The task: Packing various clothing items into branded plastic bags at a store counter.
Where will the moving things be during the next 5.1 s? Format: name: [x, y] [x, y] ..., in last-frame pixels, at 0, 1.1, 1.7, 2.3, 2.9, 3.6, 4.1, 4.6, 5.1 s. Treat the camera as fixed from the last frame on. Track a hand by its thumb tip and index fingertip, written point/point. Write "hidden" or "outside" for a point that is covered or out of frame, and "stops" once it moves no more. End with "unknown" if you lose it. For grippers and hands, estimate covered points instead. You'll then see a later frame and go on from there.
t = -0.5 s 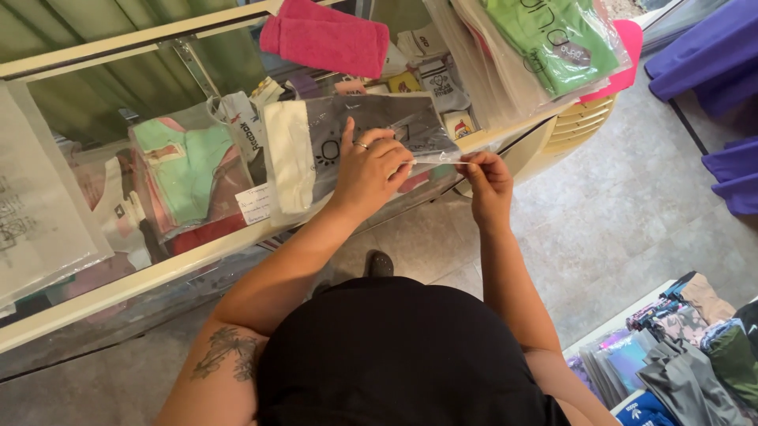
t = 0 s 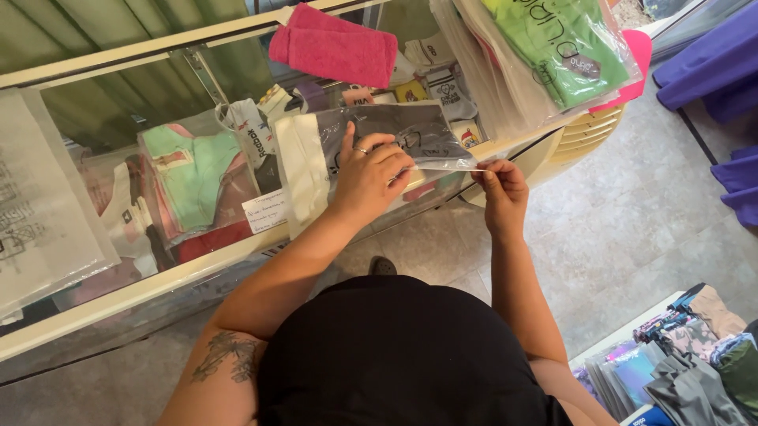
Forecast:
clear branded bag with dark gray and white garment: [373, 156] [396, 144] [397, 143] [403, 145] [373, 157] [371, 157] [368, 160] [372, 165] [560, 32]
left hand: [408, 168]/[409, 167] [390, 167]/[389, 166] [370, 165]/[369, 165] [347, 161]/[346, 158] [331, 182]/[321, 169] [376, 151]/[365, 122] [367, 151]/[355, 121] [308, 146]/[290, 149] outside
right hand: [488, 171]/[490, 170] [523, 177]/[525, 177] [524, 179]/[527, 179] [535, 185]/[538, 185] [439, 167]/[441, 161] [372, 151]/[379, 123] [383, 151]/[392, 118] [448, 155]/[455, 157] [612, 96]/[620, 108]

